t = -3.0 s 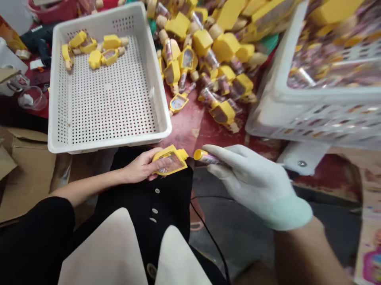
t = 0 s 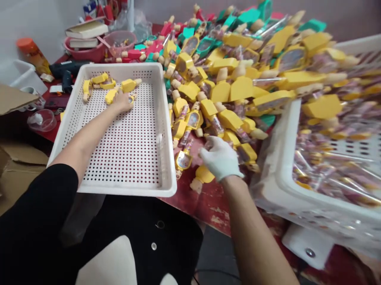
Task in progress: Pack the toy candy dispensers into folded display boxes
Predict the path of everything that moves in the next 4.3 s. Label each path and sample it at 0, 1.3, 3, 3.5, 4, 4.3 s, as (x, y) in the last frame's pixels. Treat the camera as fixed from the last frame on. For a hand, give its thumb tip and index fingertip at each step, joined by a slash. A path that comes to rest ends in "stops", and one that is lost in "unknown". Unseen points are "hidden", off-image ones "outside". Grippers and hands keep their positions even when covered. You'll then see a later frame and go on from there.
yellow toy dispenser body: (111, 97) (111, 97) (133, 119) (228, 227) outside (192, 252)
clear candy tube with yellow cap: hidden hidden (250, 204) (258, 280) outside (215, 266)
left hand: (140, 103)/(130, 96) (185, 223)/(169, 222) (140, 96)/(144, 100) (233, 194)/(230, 189) (199, 235)/(191, 239) (185, 202)/(183, 210)
right hand: (199, 147)/(204, 142) outside/(193, 271) (249, 203)/(260, 189) (238, 275)/(257, 258) (225, 284)/(204, 278) (200, 258)/(197, 240)

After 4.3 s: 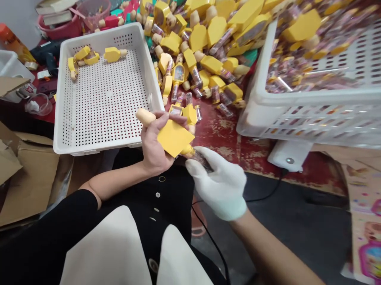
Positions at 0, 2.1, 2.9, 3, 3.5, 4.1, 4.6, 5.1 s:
yellow toy dispenser body: (112, 54) (187, 137) (175, 148) (176, 151) (173, 154) (168, 163) (162, 168) (160, 165)
clear candy tube with yellow cap: (224, 110) (207, 166) (190, 175) (190, 175) (196, 176) (184, 185) (178, 190) (173, 181)
left hand: (165, 110)/(165, 118) (186, 112)/(189, 124) (161, 123)/(175, 134) (162, 124)/(175, 136) (158, 130)/(170, 139) (154, 138)/(162, 147) (148, 144)/(160, 153) (146, 138)/(157, 149)
right hand: (185, 154)/(187, 154) (193, 164)/(203, 154) (178, 172)/(195, 177) (179, 172)/(196, 179) (183, 178)/(191, 165) (173, 182)/(183, 173) (170, 186)/(179, 186) (168, 177)/(172, 195)

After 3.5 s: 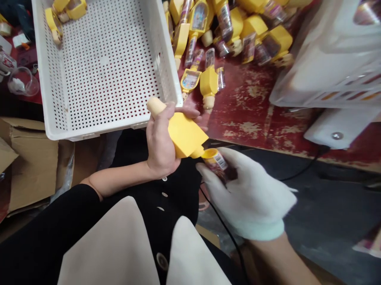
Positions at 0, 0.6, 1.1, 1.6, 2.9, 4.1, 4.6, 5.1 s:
yellow toy dispenser body: (186, 135) (177, 147) (168, 152) (170, 149) (168, 148) hidden hidden hidden
yellow toy dispenser body: (52, 22) (52, 22) (52, 22) (52, 22) (52, 22) (52, 22) (65, 18) (81, 14)
clear candy tube with yellow cap: (217, 162) (202, 174) (196, 182) (188, 170) (181, 167) hidden hidden hidden
clear candy tube with yellow cap: (221, 78) (221, 78) (221, 78) (221, 78) (221, 78) (221, 78) (219, 76) (248, 99)
left hand: (168, 102)/(186, 114) (162, 114)/(173, 126) (154, 123)/(170, 134) (151, 115)/(166, 129) (173, 125)/(167, 130) (95, 35)/(92, 26) outside/(61, 2) (94, 9)/(95, 15)
right hand: (198, 163)/(208, 147) (186, 169)/(198, 158) (183, 176)/(192, 174) (180, 163)/(183, 183) (173, 171)/(172, 163) unknown

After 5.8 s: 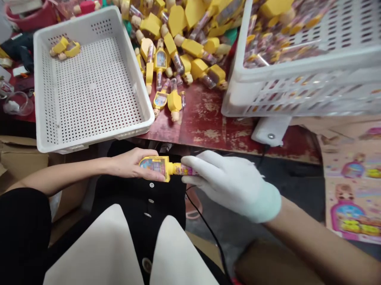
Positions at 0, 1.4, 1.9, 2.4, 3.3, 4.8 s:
yellow toy dispenser body: (60, 46) (60, 46) (59, 45) (142, 110) (142, 200) hidden
clear candy tube with yellow cap: hidden hidden (189, 106) (191, 116) (165, 211) hidden
left hand: (167, 182)/(155, 172) (82, 75)/(69, 61) (65, 47)/(58, 42) (154, 121)/(151, 121) (156, 219)/(145, 208) (82, 63)/(63, 55)
right hand: (183, 174)/(183, 163) (183, 84)/(187, 87) (185, 106)/(190, 107) (193, 115)/(189, 112) (165, 214)/(167, 207) unknown

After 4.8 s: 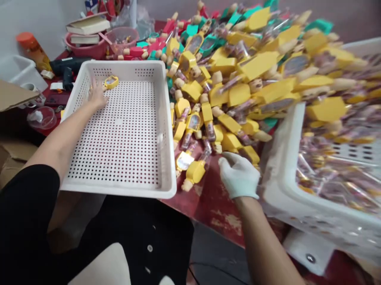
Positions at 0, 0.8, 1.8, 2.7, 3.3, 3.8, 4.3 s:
yellow toy dispenser body: (111, 82) (168, 175) outside outside outside (157, 267) (148, 269)
clear candy tube with yellow cap: hidden (231, 191) outside outside outside (174, 278) (162, 282)
left hand: (122, 97)/(107, 83) (178, 183)/(175, 169) outside outside outside outside/(154, 259) outside/(152, 254)

